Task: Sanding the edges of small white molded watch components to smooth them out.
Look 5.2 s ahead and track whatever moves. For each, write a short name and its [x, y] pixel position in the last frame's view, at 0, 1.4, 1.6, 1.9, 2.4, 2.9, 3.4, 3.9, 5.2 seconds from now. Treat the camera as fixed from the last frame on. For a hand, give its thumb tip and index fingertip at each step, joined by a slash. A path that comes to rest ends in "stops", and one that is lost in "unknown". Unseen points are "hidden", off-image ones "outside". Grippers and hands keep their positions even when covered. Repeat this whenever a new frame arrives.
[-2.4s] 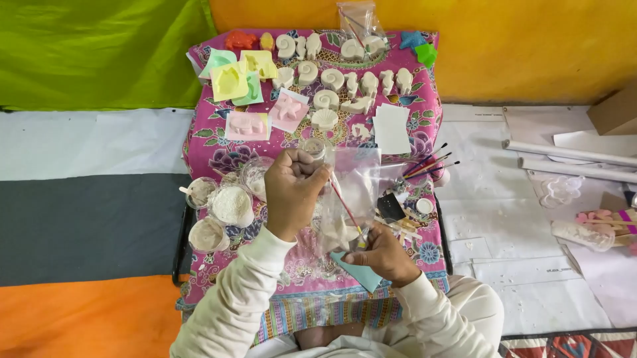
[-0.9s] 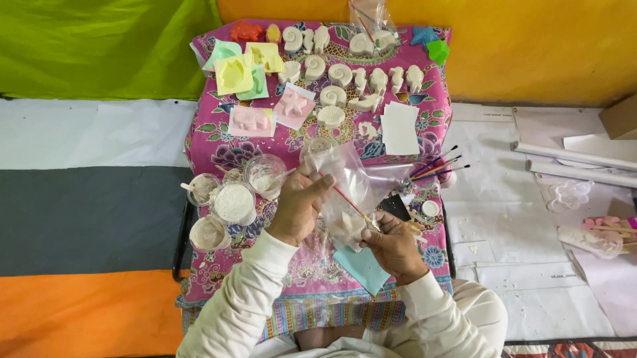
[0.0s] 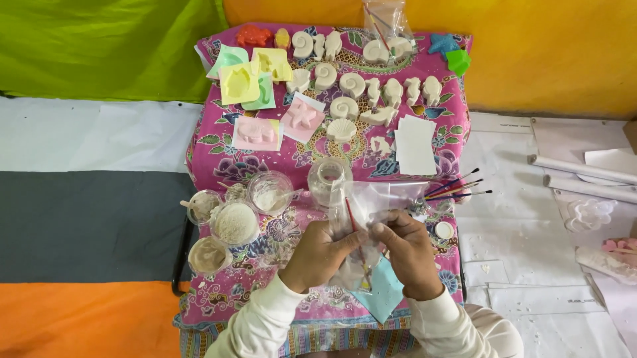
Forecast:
clear zip bag with plaster starfish and red paintbrush: [355, 239] [349, 250] [351, 251] [355, 253] [359, 256] [358, 256] [358, 255] [357, 252] [359, 261]
left hand: [364, 233]/[359, 251] [355, 254]/[354, 260] [349, 254]/[349, 259] [345, 245]/[345, 247] [339, 242]/[342, 242] [337, 241]/[340, 247] [334, 239]/[338, 246] [334, 239]/[326, 241] [341, 248]/[334, 245]
right hand: [376, 226]/[372, 223] [357, 238]/[359, 234] [355, 241]/[360, 238] [361, 251]/[365, 247] [368, 250]/[370, 246] [374, 242]/[377, 241] [378, 242]/[380, 240] [382, 239]/[390, 236] [380, 249]/[376, 251]

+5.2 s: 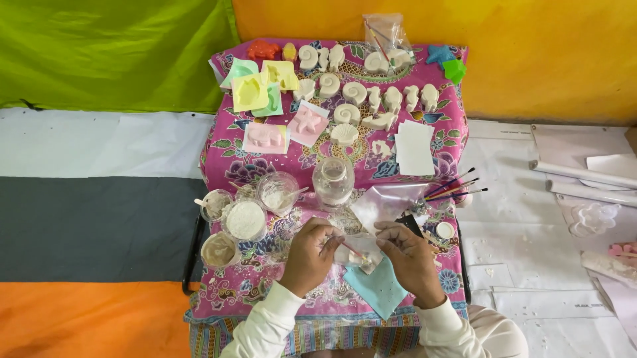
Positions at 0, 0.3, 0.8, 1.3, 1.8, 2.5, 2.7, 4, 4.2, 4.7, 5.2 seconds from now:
clear zip bag with plaster starfish and red paintbrush: [360, 253] [360, 252] [359, 251] [362, 253] [362, 254] [361, 251] [360, 249] [370, 260] [370, 257] [386, 222] [391, 200]
left hand: [343, 239]/[337, 237] [342, 240]/[338, 236] [335, 237]/[344, 237] [350, 251]/[347, 245] [349, 246]/[348, 244] [345, 237]/[346, 229] [342, 233]/[335, 219] [367, 252]/[370, 251] [366, 248]/[366, 247] [381, 264]/[376, 236] [355, 229]/[351, 224]
right hand: [380, 242]/[377, 244] [380, 242]/[378, 243] [373, 254]/[369, 237] [375, 250]/[375, 241] [377, 249]/[374, 243] [377, 243]/[375, 236] [382, 240]/[384, 225] [370, 254]/[364, 249] [372, 250]/[367, 245] [393, 191]/[390, 191] [396, 170]/[393, 172]

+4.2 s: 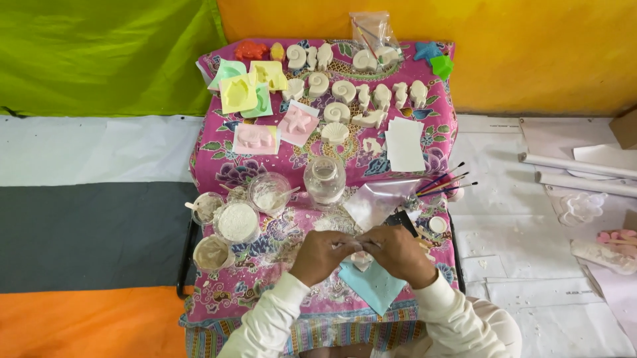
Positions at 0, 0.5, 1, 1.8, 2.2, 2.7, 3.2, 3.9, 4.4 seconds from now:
clear zip bag with plaster starfish and red paintbrush: [361, 255] [375, 219] [378, 196] [373, 187] [367, 173] [351, 211] [345, 228] [355, 216] [353, 211]
left hand: [356, 246]/[357, 245] [372, 261]/[366, 233] [345, 227]/[341, 222] [346, 218]/[346, 223] [343, 210]/[331, 194] [318, 260]/[310, 238] [318, 261]/[304, 241] [356, 209]/[351, 184] [342, 176]/[336, 177]
right hand: [362, 247]/[358, 243] [380, 187]/[378, 188] [382, 166]/[380, 169] [382, 154]/[378, 154] [381, 130]/[383, 138] [352, 166]/[362, 173] [355, 203]/[357, 204] [360, 196]/[358, 199] [376, 182]/[373, 180]

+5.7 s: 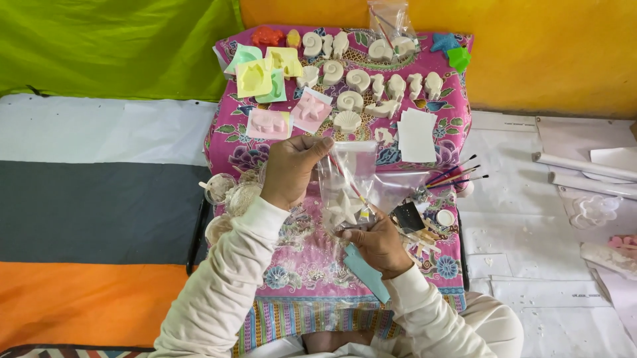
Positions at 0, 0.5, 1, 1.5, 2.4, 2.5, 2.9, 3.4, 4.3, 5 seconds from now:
clear zip bag with plaster starfish and red paintbrush: [347, 189] [351, 195] [327, 206] [346, 194] [344, 191] [348, 193] [360, 197] [358, 191] [365, 177] [378, 133]
left hand: [331, 141]/[329, 148] [333, 141]/[332, 151] [306, 141]/[316, 151] [320, 137]/[326, 147] [323, 135]/[322, 156] [329, 136]/[327, 159] [359, 157]/[350, 178] [338, 148]/[341, 167] [372, 164]/[362, 151] [380, 187]/[370, 150]
right hand: [342, 235]/[344, 204] [392, 204]/[337, 206] [344, 227]/[335, 199] [359, 215]/[336, 213] [390, 207]/[343, 210] [396, 205]/[347, 213] [377, 199]/[370, 160] [372, 171]/[366, 169] [373, 158]/[364, 146] [389, 85]/[390, 92]

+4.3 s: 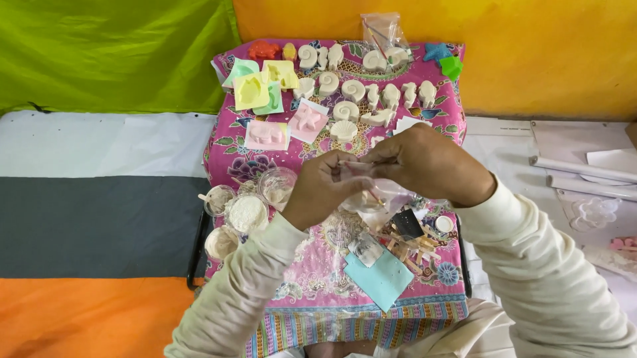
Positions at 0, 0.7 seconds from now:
clear zip bag with plaster starfish and red paintbrush: [368, 194] [379, 150]
left hand: [374, 182]/[364, 168] [382, 203]/[371, 167]
right hand: [375, 175]/[365, 164] [388, 104]/[389, 111]

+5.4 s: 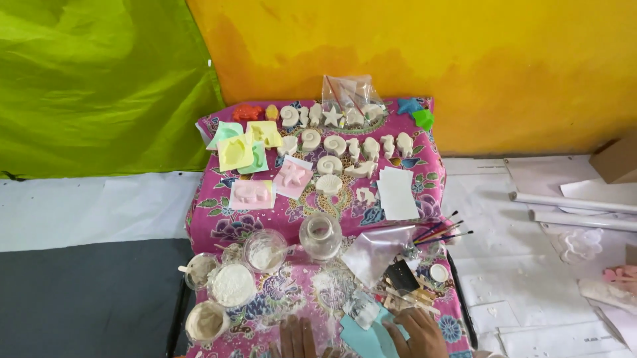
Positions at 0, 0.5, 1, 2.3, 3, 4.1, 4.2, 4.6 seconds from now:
right hand: [385, 326]/[394, 325] [391, 338]/[399, 340] [392, 335]/[399, 339] [390, 328]/[397, 334] [389, 327]/[395, 332] [385, 335]/[405, 315] stops

